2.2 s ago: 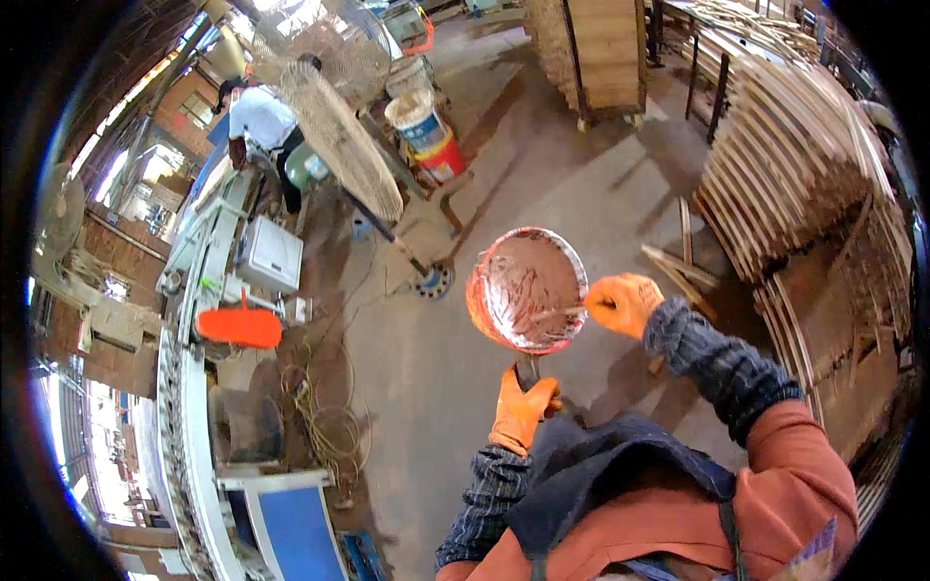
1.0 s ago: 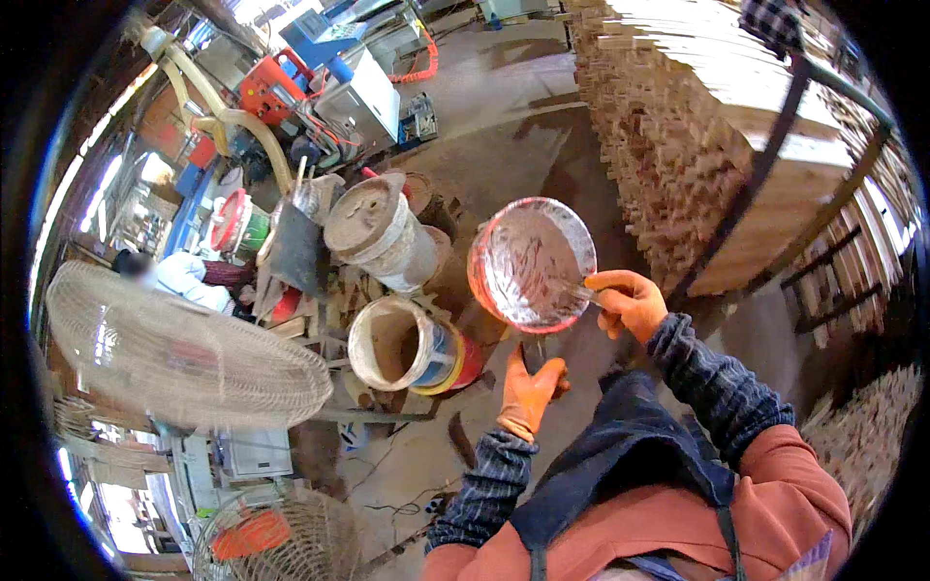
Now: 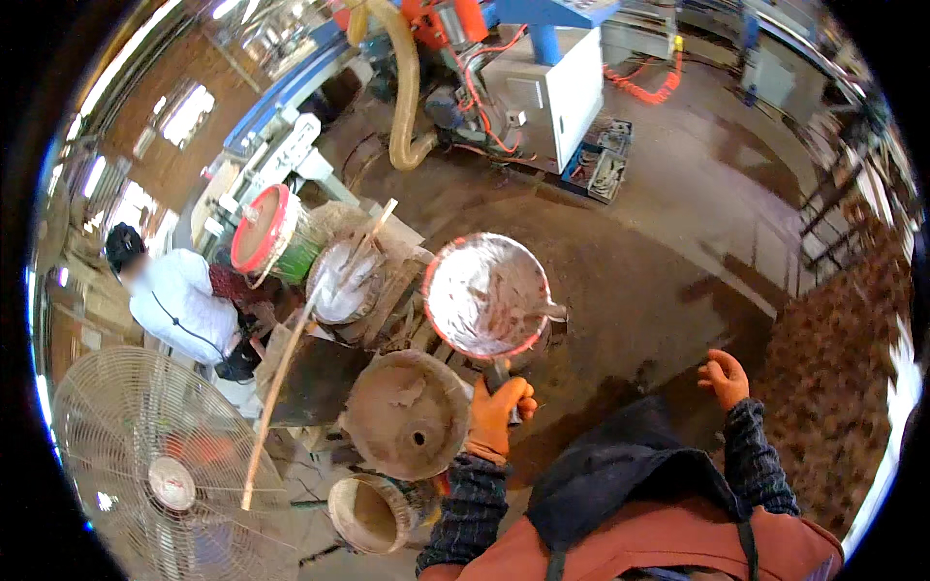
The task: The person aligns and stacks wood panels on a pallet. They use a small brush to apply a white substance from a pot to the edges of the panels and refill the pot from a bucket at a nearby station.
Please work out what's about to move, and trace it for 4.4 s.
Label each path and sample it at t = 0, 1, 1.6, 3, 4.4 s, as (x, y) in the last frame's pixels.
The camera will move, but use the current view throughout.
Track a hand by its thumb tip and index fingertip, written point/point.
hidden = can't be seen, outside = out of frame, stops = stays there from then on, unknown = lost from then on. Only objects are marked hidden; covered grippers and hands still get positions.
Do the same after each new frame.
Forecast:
orange pot with handle: (487, 296) (383, 239) (430, 224) (537, 251) (467, 211)
small wooden applicator stick: (546, 309) (406, 216) (420, 215) (502, 244) (446, 210)
red-rimmed bucket lid: (260, 228) (260, 228) (266, 226) (215, 234) (403, 383)
left hand: (519, 381)/(512, 369) (457, 225)/(444, 242) (476, 171)/(475, 189) (548, 185)/(545, 189) (490, 153)/(493, 160)
right hand: (712, 360)/(710, 350) (463, 132)/(450, 128) (306, 176)/(285, 179) (268, 164)/(254, 165) (242, 201)/(231, 206)

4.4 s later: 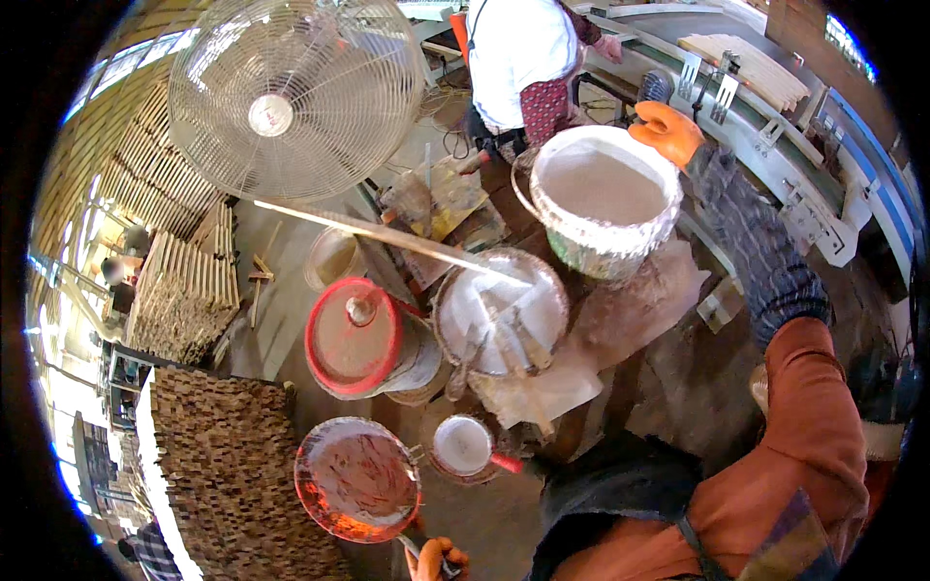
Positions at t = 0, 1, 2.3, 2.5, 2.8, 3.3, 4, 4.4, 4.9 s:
orange pot with handle: (357, 479) (447, 463) (632, 398) (627, 398) (624, 400) (623, 404) (627, 407) stops
small wooden applicator stick: (411, 465) (515, 457) (672, 414) (666, 411) (663, 411) (663, 416) stops
green and white bucket: (604, 203) (583, 212) (611, 264) (613, 272) (617, 278) (624, 287) (628, 296) (628, 299) (629, 304)
left hand: (430, 546)/(439, 542) (539, 542)/(543, 536) (635, 468)/(633, 462) (634, 465)/(627, 459) (631, 465)/(624, 459) (629, 469)/(626, 464) stops
right hand: (616, 132)/(620, 110) (614, 154)/(608, 149) (670, 221)/(667, 194) (674, 233)/(672, 204) (680, 247)/(678, 215) (690, 264)/(688, 230) (699, 283)/(700, 251) (702, 298)/(704, 265) (703, 306)/(707, 277)

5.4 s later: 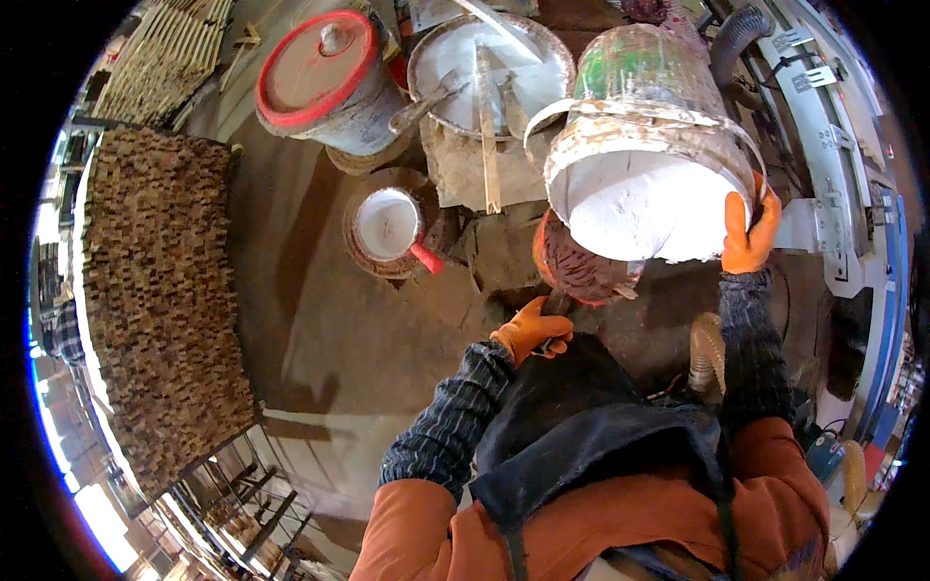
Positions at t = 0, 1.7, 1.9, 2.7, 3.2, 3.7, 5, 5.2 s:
orange pot with handle: (584, 261) (614, 234) (610, 225) (607, 229) (605, 232) (610, 229) stops
small wooden applicator stick: (623, 289) (652, 286) (649, 275) (645, 280) (647, 282) (652, 279) stops
green and white bucket: (648, 151) (673, 105) (673, 103) (674, 101) (673, 102) (676, 100) stops
left hand: (571, 323)/(565, 316) (588, 325)/(580, 315) (586, 317)/(580, 309) (586, 322)/(577, 308) (588, 326)/(580, 321) (591, 324)/(577, 308) (598, 323)/(583, 310) (599, 321)/(580, 304)
right hand: (735, 195)/(751, 174) (754, 98)/(754, 80) (753, 95)/(752, 78) (751, 96)/(753, 79) (749, 96)/(751, 80) (750, 95)/(750, 76) (746, 88)/(746, 70) (746, 85)/(746, 68)

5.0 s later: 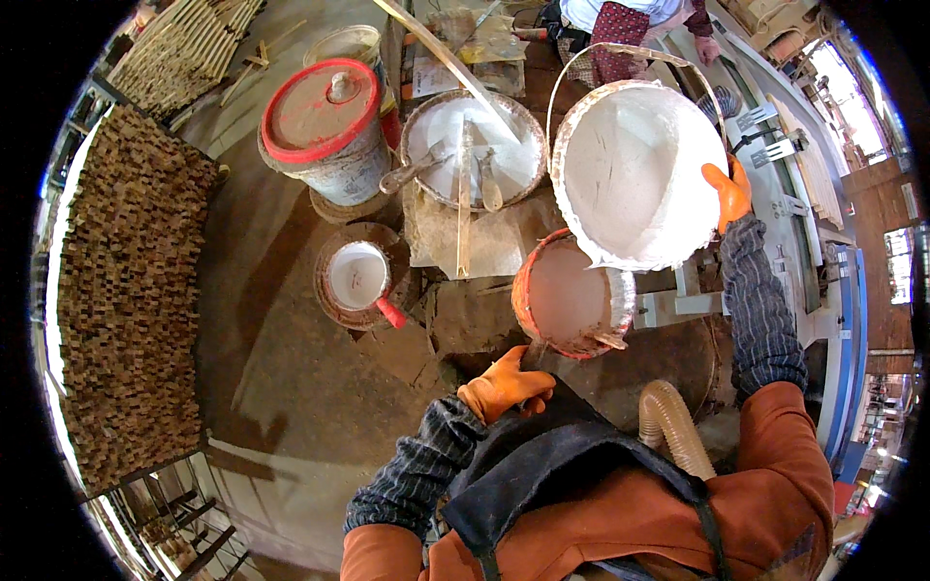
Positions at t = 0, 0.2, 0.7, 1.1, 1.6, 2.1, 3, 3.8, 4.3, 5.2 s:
orange pot with handle: (573, 293) (575, 294) (592, 265) (600, 237) (611, 217) (616, 215) (625, 217) (619, 209) stops
small wooden applicator stick: (609, 338) (611, 340) (628, 314) (636, 287) (643, 266) (632, 268) (661, 182) (676, 152) (657, 202) (671, 153)
green and white bucket: (639, 176) (640, 173) (639, 146) (630, 132) (629, 127) (639, 118) stops
left hand: (553, 381)/(540, 370) (554, 379)/(536, 364) (566, 358)/(557, 350) (575, 331)/(567, 326) (587, 303)/(579, 299) (598, 300)/(588, 294) (600, 308)/(595, 298) (574, 275)/(566, 280) (575, 305)/(580, 295) (552, 292)/(564, 289)
right hand: (706, 167)/(708, 150) (706, 165)/(708, 148) (700, 138)/(697, 122) (685, 122)/(680, 110) (691, 107)/(683, 107) (640, 273)/(648, 263) (700, 167)/(691, 170) (704, 144)/(695, 142) (700, 201)/(690, 200) (702, 158)/(685, 153)

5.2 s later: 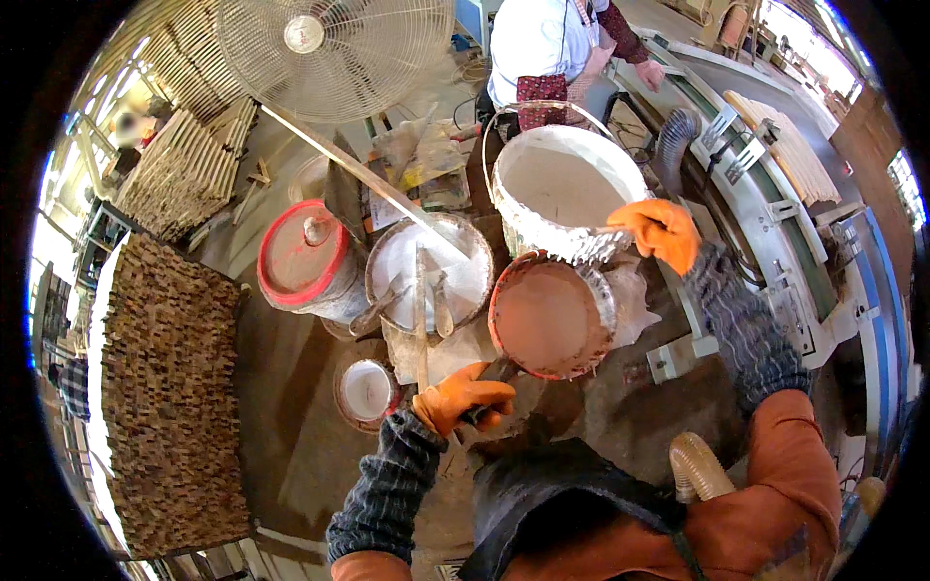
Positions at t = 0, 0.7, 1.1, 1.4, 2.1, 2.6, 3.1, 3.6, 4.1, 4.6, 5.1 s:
orange pot with handle: (552, 315) (543, 314) (551, 317) (549, 315) (540, 318) (545, 315) (540, 313) (533, 312) (530, 310) (527, 315) (489, 339)
small wooden applicator stick: (599, 232) (612, 255) (616, 245) (600, 274) (585, 308) (633, 236) (599, 258) (573, 234) (578, 238) (569, 302) (554, 345)
left hand: (496, 407)/(508, 402) (486, 395)/(498, 388) (498, 413)/(513, 400) (498, 418)/(514, 398) (511, 423)/(521, 417) (513, 427)/(524, 417) (506, 422)/(517, 413) (501, 422)/(511, 407) (493, 414)/(507, 400) (511, 427)/(521, 409) (501, 451)/(505, 426)
right hand: (634, 226)/(615, 226) (645, 228)/(635, 235) (658, 242)/(641, 239) (643, 268)/(628, 263) (622, 303)/(615, 299) (668, 254)/(653, 251) (628, 270)/(616, 265) (604, 249)/(595, 246) (611, 238)/(600, 234) (607, 306)/(603, 300) (563, 348)/(562, 331)

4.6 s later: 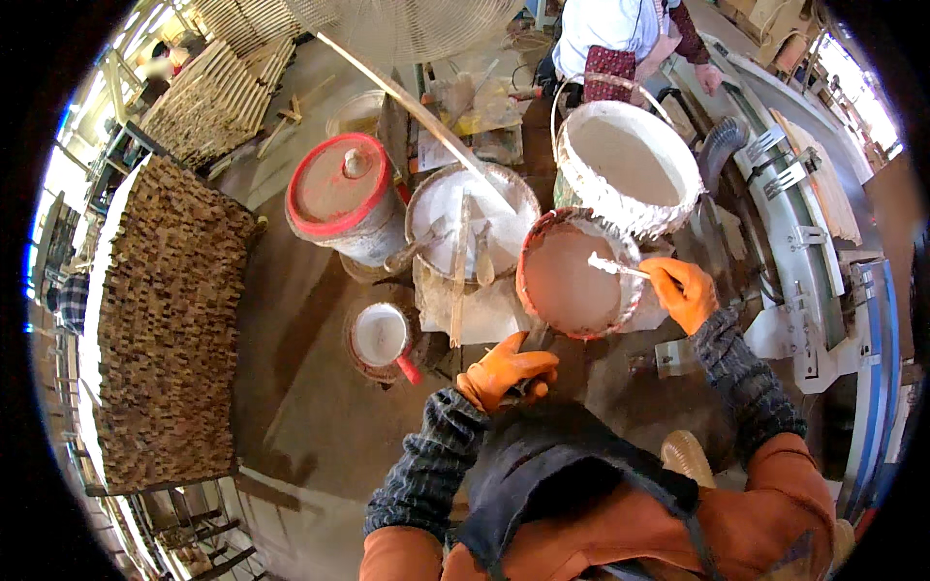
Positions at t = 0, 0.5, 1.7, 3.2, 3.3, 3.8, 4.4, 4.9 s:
orange pot with handle: (578, 273) (543, 289) (228, 328) (296, 285) (300, 281) (305, 281) (259, 296) (208, 290)
small wooden applicator stick: (619, 269) (603, 307) (259, 321) (343, 281) (346, 279) (352, 278) (298, 285) (233, 295)
red-rimmed bucket lid: (339, 184) (339, 184) (315, 181) (637, 159) (641, 159) (639, 159) (602, 155) (296, 141)
left hand: (543, 386)/(558, 368) (536, 408)/(545, 382) (237, 402)/(242, 406) (293, 377)/(305, 390) (294, 376)/(306, 389) (297, 374)/(308, 387) (269, 378)/(279, 373) (204, 344)/(211, 346)
right hand: (656, 280)/(652, 274) (613, 311)/(613, 294) (357, 176)/(377, 171) (698, 203)/(703, 207) (697, 203)/(699, 210) (700, 194)/(700, 204) (658, 151)/(666, 140) (235, 300)/(241, 287)

